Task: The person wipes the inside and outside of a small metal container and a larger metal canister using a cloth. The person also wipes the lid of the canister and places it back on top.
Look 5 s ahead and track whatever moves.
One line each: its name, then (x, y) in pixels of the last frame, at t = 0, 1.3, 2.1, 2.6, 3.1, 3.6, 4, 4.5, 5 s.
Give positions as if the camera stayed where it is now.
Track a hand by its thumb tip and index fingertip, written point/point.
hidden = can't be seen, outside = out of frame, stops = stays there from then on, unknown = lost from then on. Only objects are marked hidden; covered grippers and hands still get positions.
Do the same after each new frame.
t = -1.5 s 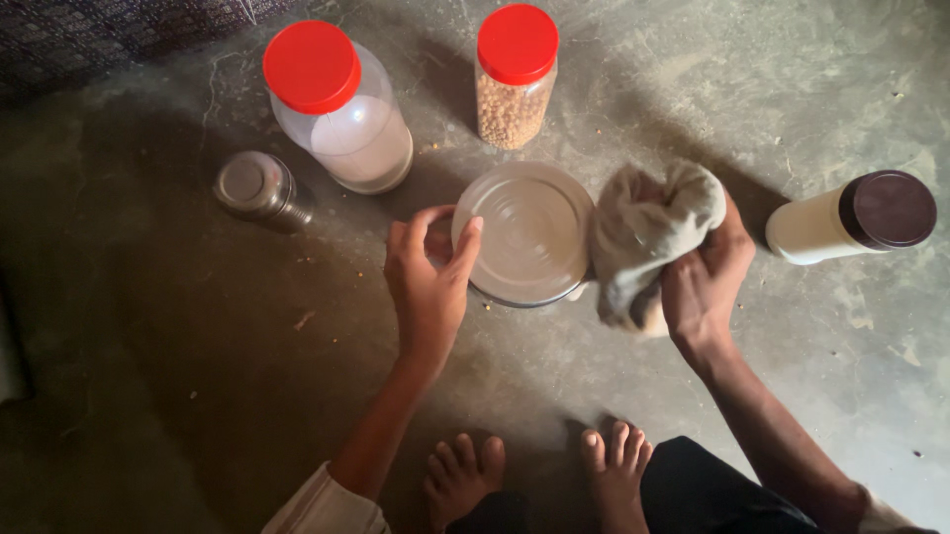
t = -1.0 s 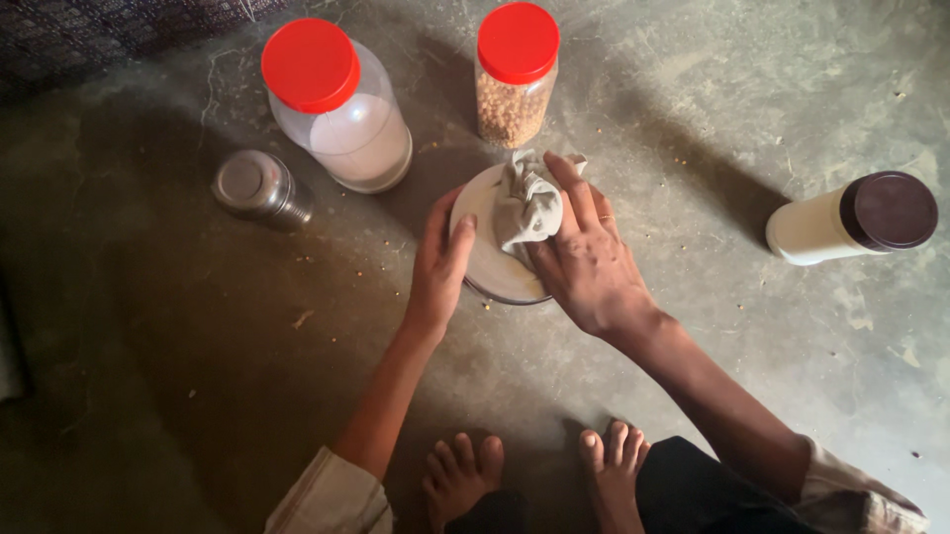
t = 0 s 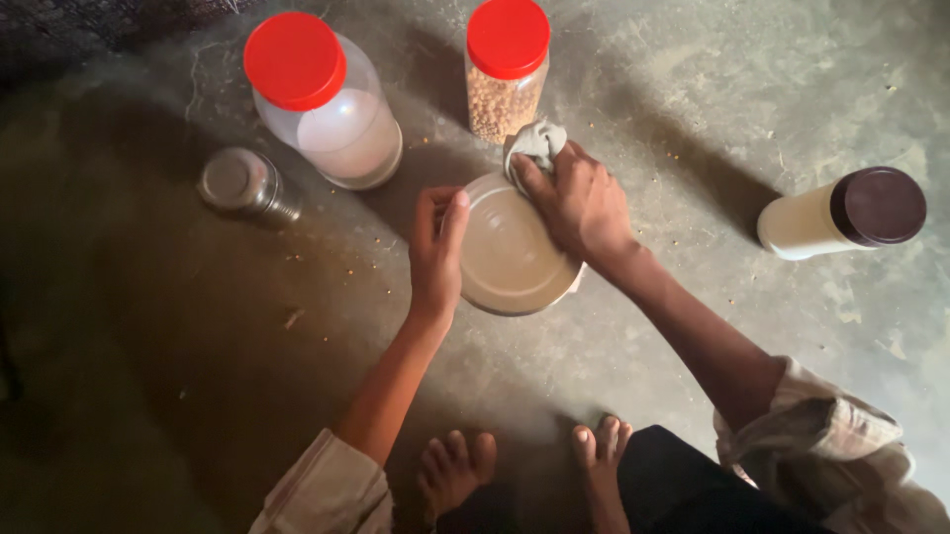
large steel canister with lid: (515, 246) (514, 249) (511, 251) (525, 255) (484, 283) (487, 277) (514, 283) stops
off-white wiping cloth: (536, 148) (579, 287) (514, 173) (589, 257) (548, 233) (544, 225) (565, 236) (552, 230) (553, 211)
left hand: (461, 200)/(465, 199) (450, 205)/(473, 190) (449, 206)/(463, 189) (454, 213)/(464, 217) (415, 227)/(450, 211) (452, 220)/(436, 182) (497, 246)/(494, 184) (511, 234)/(513, 196) (489, 219)/(485, 209)
right hand: (519, 161)/(548, 160) (565, 338)/(559, 274) (511, 201)/(528, 169) (605, 224)/(565, 233) (532, 275)/(525, 227) (538, 233)/(544, 214) (563, 225)/(573, 227) (553, 228)/(553, 232) (555, 219)/(559, 227)

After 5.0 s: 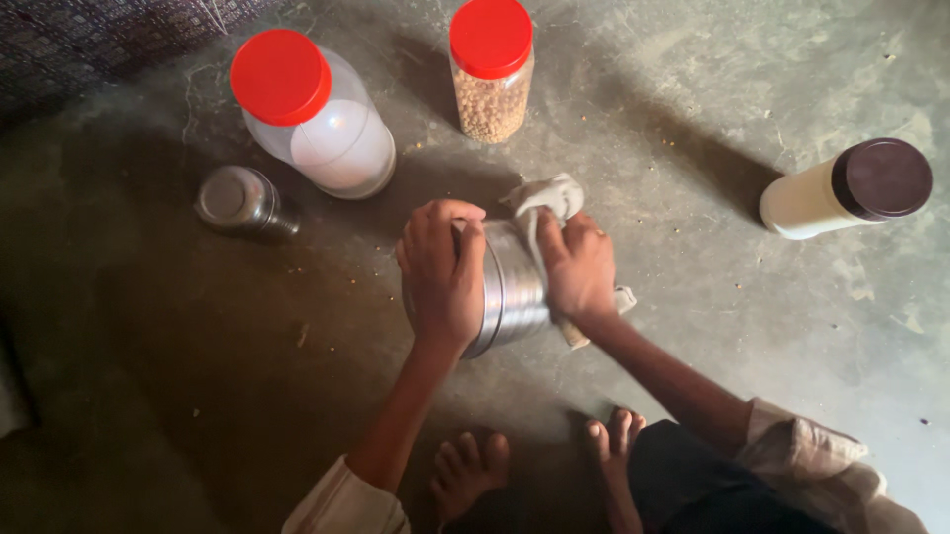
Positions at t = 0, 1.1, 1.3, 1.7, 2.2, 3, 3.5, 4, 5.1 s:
large steel canister with lid: (506, 283) (499, 284) (490, 293) (499, 301) (506, 288) (514, 294) (492, 279) (523, 296) (506, 248)
off-white wiping cloth: (545, 211) (527, 204) (520, 222) (523, 219) (534, 215) (520, 207) (551, 242) (543, 224) (563, 200)
left hand: (478, 225)/(474, 215) (458, 223)/(443, 186) (457, 228)/(440, 191) (480, 235)/(456, 192) (486, 228)/(468, 192) (499, 246)/(443, 183) (493, 234)/(424, 201) (505, 292)/(458, 204) (508, 222)/(445, 161)
right hand: (547, 218)/(553, 226) (520, 225)/(521, 207) (508, 251)/(514, 215) (516, 247)/(513, 219) (535, 236)/(534, 231) (538, 231)/(540, 236) (526, 299)/(541, 244) (546, 248)/(535, 225) (553, 232)/(554, 201)

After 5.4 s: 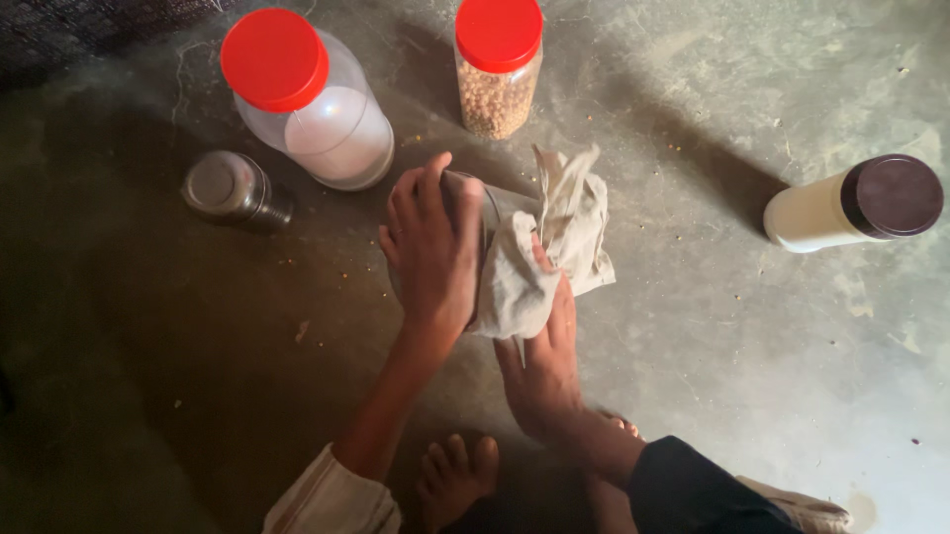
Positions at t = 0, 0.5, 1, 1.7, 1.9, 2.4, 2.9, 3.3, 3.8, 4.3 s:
large steel canister with lid: (497, 223) (534, 271) (517, 264) (516, 282) (507, 308) (517, 284) (520, 285) (502, 306) (507, 285) (503, 283)
off-white wiping cloth: (546, 242) (515, 168) (578, 225) (558, 216) (538, 212) (561, 216) (567, 221) (535, 219) (543, 206) (524, 205)
left hand: (480, 197)/(445, 158) (520, 244)/(506, 188) (546, 271)/(489, 175) (489, 214)/(475, 202) (490, 212)/(473, 199) (492, 214)/(478, 203) (486, 212)/(474, 199) (486, 218)/(471, 200) (483, 223)/(473, 200) (475, 220)/(468, 196)
right hand: (497, 331)/(513, 271) (529, 194)/(506, 188) (567, 254)/(564, 228) (561, 221)/(550, 223) (539, 245)/(533, 218) (567, 238)/(558, 227) (580, 248)/(570, 222) (532, 253)/(530, 224) (538, 252)/(541, 221) (531, 222)/(525, 202)

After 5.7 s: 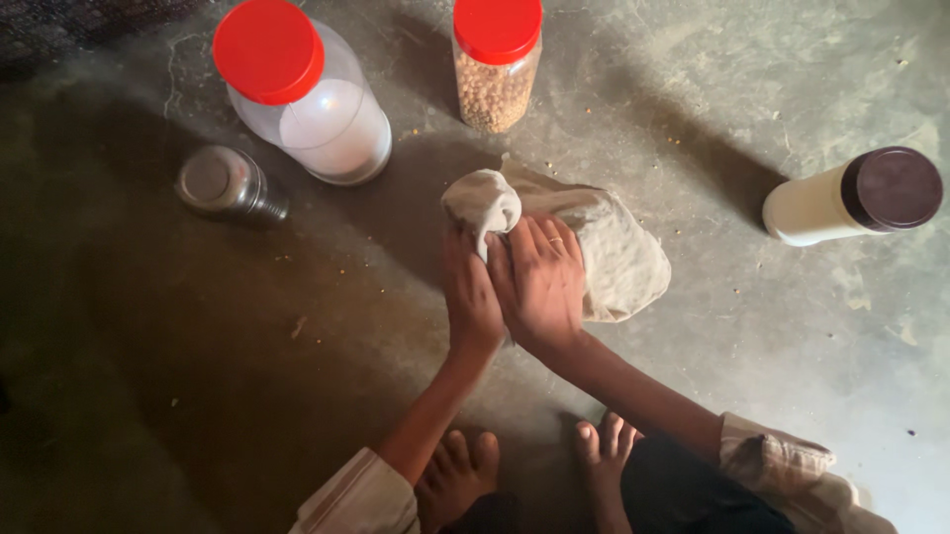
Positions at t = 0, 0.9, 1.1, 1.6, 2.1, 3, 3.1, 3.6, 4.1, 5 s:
large steel canister with lid: hidden (510, 301) (519, 241) (554, 283) (553, 300) (479, 230) (484, 227) (502, 304) (484, 250) (536, 322)
off-white wiping cloth: (586, 237) (564, 230) (586, 250) (557, 197) (607, 220) (569, 247) (563, 241) (528, 219) (562, 256) (502, 226)
left hand: (473, 248)/(464, 216) (481, 197)/(499, 200) (489, 192)/(507, 192) (488, 233)/(499, 201) (473, 261)/(464, 248) (444, 235)/(455, 201) (445, 240)/(452, 203) (445, 257)/(448, 221) (441, 241)/(442, 201) (449, 257)/(457, 220)
right hand: (492, 245)/(507, 242) (534, 284)/(552, 230) (539, 335)/(522, 288) (566, 217)/(582, 219) (605, 231)/(615, 239) (513, 330)/(485, 265) (499, 312)/(485, 242) (498, 263)/(515, 215) (533, 349)/(493, 300) (485, 297)/(494, 208)

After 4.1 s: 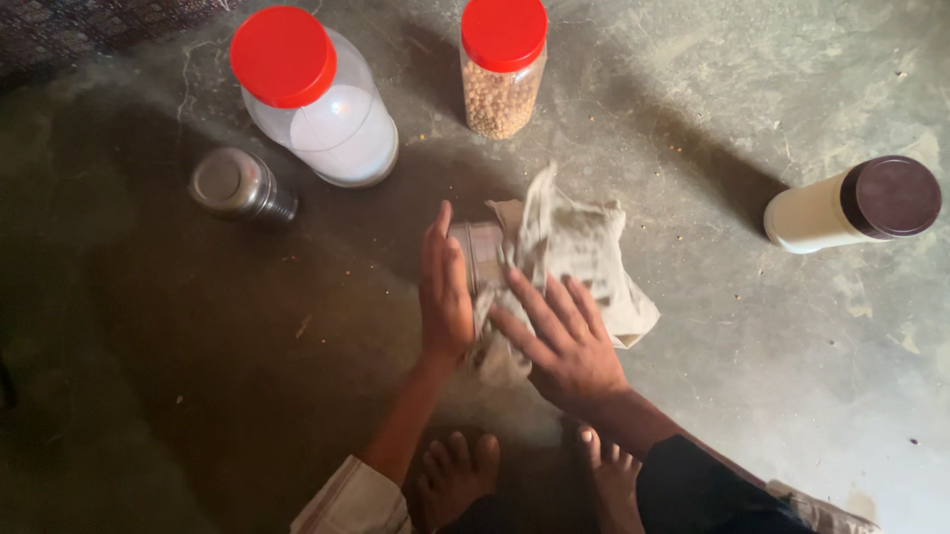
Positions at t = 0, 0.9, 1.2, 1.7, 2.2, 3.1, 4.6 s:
large steel canister with lid: (487, 255) (538, 327) (542, 313) (534, 335) (545, 308) (484, 317) (504, 270)
off-white wiping cloth: (564, 263) (505, 232) (500, 223) (509, 236) (498, 206) (572, 259) (557, 208)
left hand: (445, 246)/(446, 206) (453, 262)/(461, 226) (455, 257)/(462, 225) (453, 251)/(465, 220) (458, 255)/(467, 226) (470, 228)/(480, 202) (434, 250)/(432, 216)
right hand: (534, 353)/(495, 305) (487, 301)/(497, 214) (482, 273)/(486, 216) (479, 310)/(499, 218) (487, 255)/(490, 223) (483, 306)/(511, 231) (539, 273)/(554, 216)

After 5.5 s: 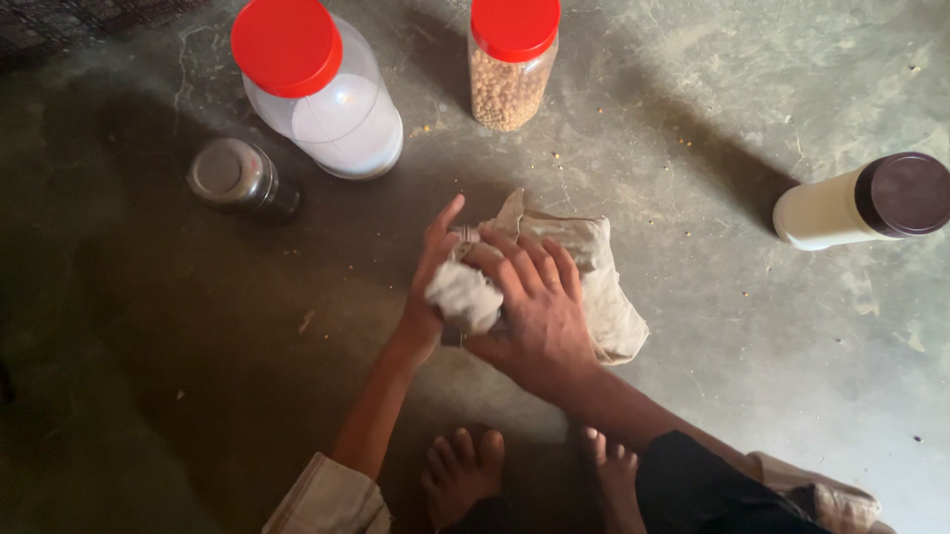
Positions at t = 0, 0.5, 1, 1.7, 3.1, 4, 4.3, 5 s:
large steel canister with lid: (466, 329) (534, 301) (479, 246) (501, 273) (509, 257) stops
off-white wiping cloth: (576, 267) (487, 200) (563, 276) (546, 224) (583, 219) (583, 225) (582, 218) (581, 212)
left hand: (450, 243)/(459, 205) (454, 255)/(451, 212) (464, 236)/(451, 191) (441, 221)/(452, 198) stops
right hand: (472, 345)/(473, 251) (477, 239)/(486, 210) (505, 370)/(495, 297) (546, 253)/(609, 170) (547, 276)/(569, 270) (539, 287)/(555, 279) (553, 275)/(569, 270) (547, 270)/(561, 266)

